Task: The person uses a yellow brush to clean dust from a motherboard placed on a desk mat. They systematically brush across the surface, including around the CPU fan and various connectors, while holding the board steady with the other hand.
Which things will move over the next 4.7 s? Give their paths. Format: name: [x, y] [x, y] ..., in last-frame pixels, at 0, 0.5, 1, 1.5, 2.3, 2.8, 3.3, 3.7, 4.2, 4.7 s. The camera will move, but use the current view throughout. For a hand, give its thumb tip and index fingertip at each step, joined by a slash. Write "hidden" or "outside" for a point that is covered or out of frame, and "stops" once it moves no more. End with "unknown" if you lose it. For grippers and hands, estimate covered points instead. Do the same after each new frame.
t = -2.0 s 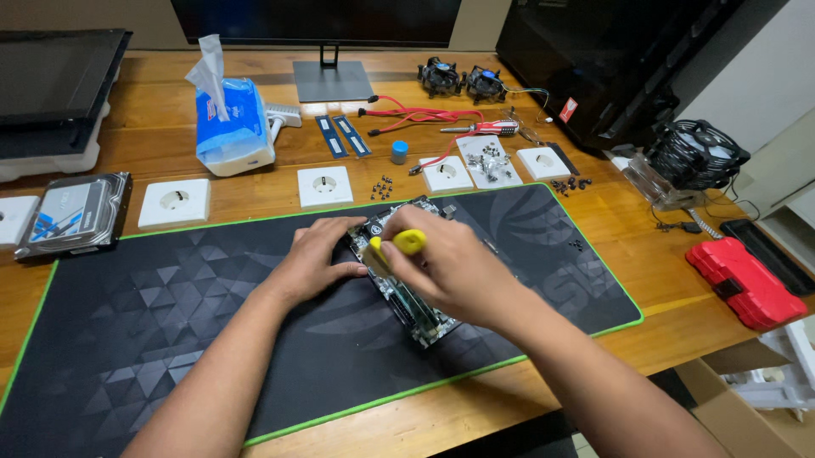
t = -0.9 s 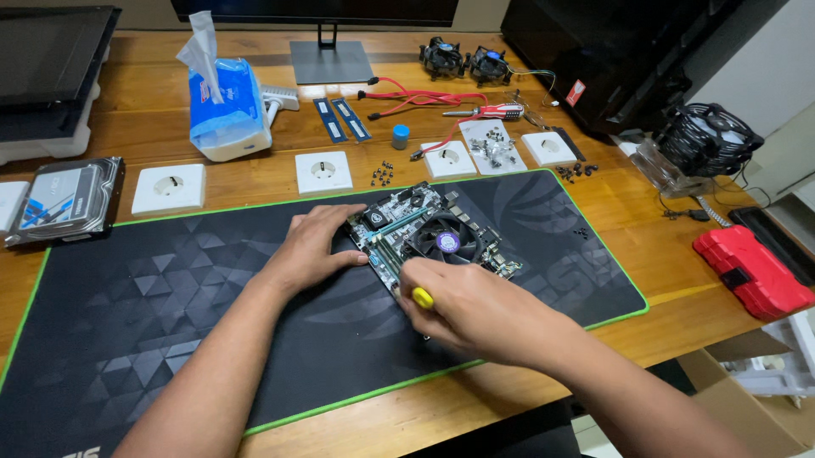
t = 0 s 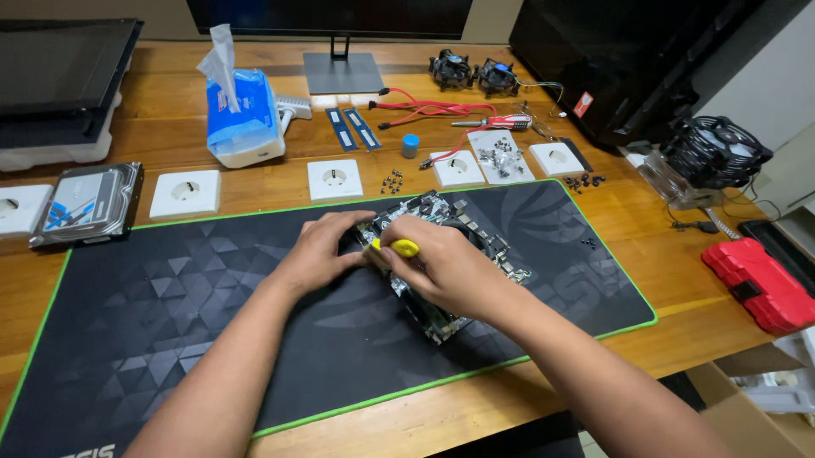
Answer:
yellow-handled paintbrush: [392, 249] [418, 263] [454, 312] [467, 318] [390, 244] [406, 240] [386, 217] [393, 225] [388, 215] [390, 225]
left hand: [373, 261]/[373, 214] [372, 261]/[373, 215] [370, 262]/[374, 216] [369, 262]/[374, 217] [361, 240]/[373, 214] stops
right hand: [385, 250]/[384, 252] [409, 262]/[417, 271] [446, 318]/[464, 321] [457, 318]/[470, 324] [386, 242]/[384, 243] [399, 226]/[402, 236] [372, 194]/[383, 206] [376, 207]/[386, 219] [383, 198]/[385, 205] [382, 218]/[382, 226]

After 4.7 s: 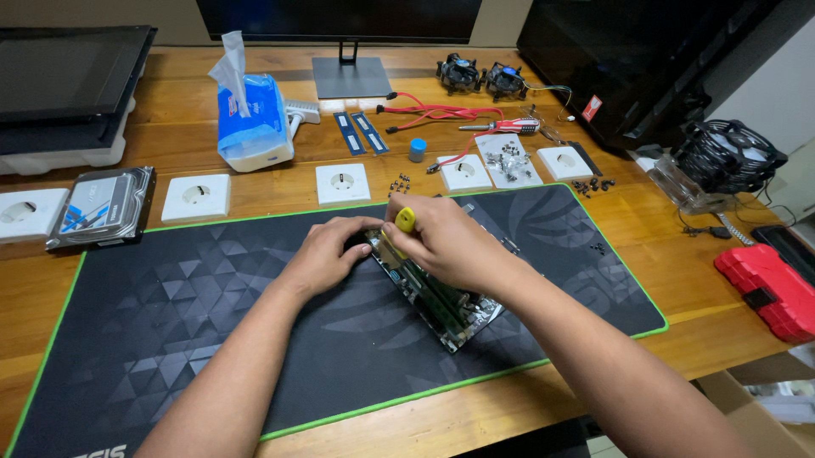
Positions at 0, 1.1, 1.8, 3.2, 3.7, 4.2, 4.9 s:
yellow-handled paintbrush: [399, 232] [390, 234] [391, 230] [409, 250] [398, 244] [418, 246] [415, 255]
right hand: [390, 225]/[390, 232] [375, 238]/[380, 238] [383, 220]/[383, 225] [395, 247]/[406, 258] [392, 242]/[394, 248] [409, 243]/[414, 248] [404, 245]/[407, 254]

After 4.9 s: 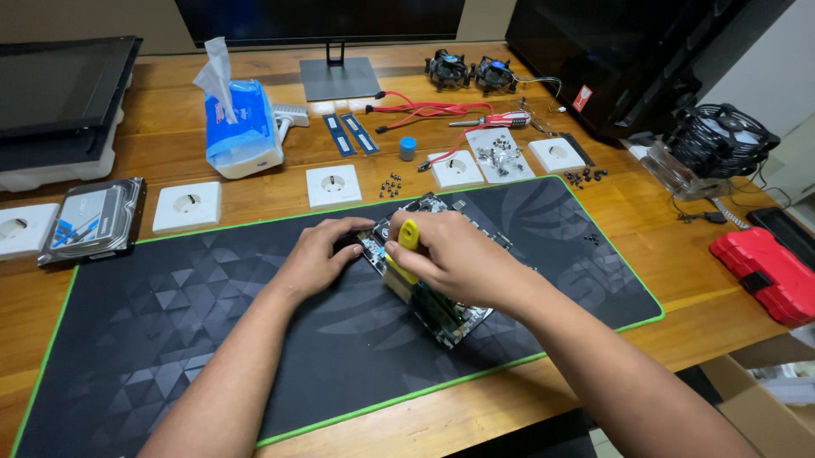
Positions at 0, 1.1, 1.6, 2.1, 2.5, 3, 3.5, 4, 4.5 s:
yellow-handled paintbrush: [404, 254] [447, 310] [467, 310] [477, 323] [445, 292] [560, 300] [530, 293] [540, 299] [563, 298]
right hand: [392, 245]/[397, 254] [433, 314]/[448, 322] [452, 309]/[470, 329] [467, 322]/[477, 335] [439, 287]/[444, 296] [570, 279]/[551, 296] [531, 273]/[522, 280] [548, 280]/[533, 289] [580, 282]/[564, 295]

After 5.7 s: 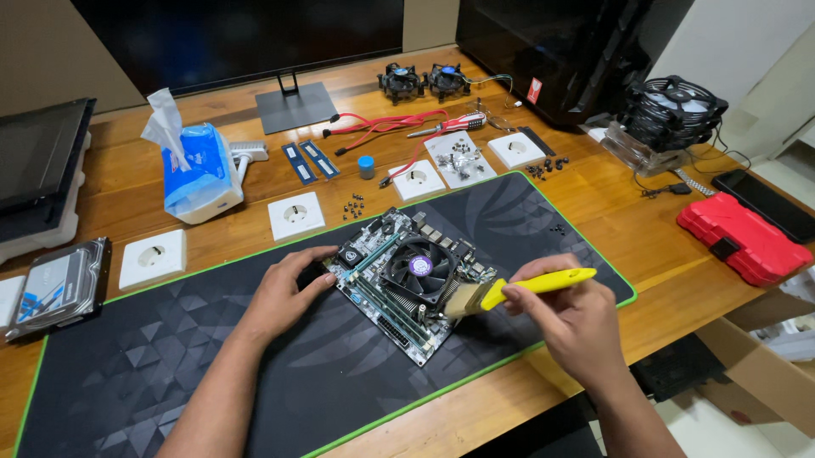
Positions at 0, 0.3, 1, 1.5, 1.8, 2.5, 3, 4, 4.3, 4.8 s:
yellow-handled paintbrush: [512, 290] [498, 292] [500, 297] [508, 302] [503, 295] [501, 295] [496, 299] [500, 297] [493, 296] [494, 299]
right hand: [509, 290]/[515, 288] [491, 295]/[497, 291] [496, 301]/[503, 293] [507, 304]/[512, 299] [498, 298]/[507, 292] [496, 297]/[504, 291] [490, 299]/[497, 294] [497, 294]/[503, 292] [489, 293]/[495, 292] [489, 296]/[495, 296]

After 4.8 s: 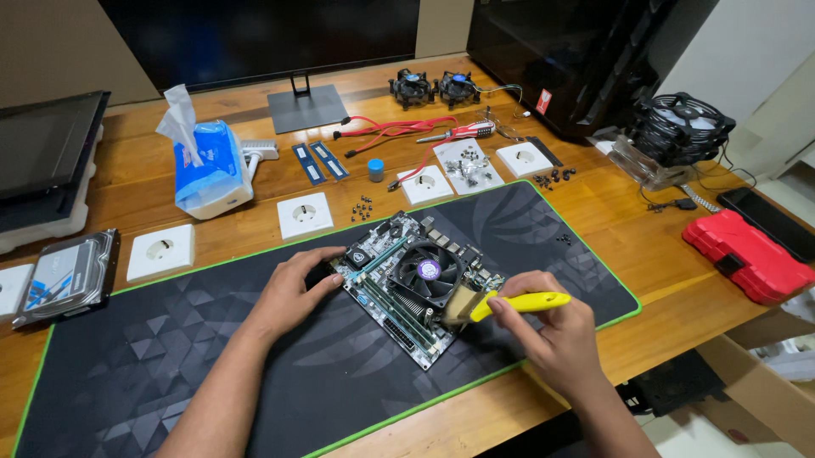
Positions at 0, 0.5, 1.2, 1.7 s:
yellow-handled paintbrush: [502, 304] [498, 310] [500, 318] [515, 331]
right hand: [497, 301]/[503, 302] [491, 309]/[499, 303] [493, 321]/[502, 315] [512, 341]/[533, 342]

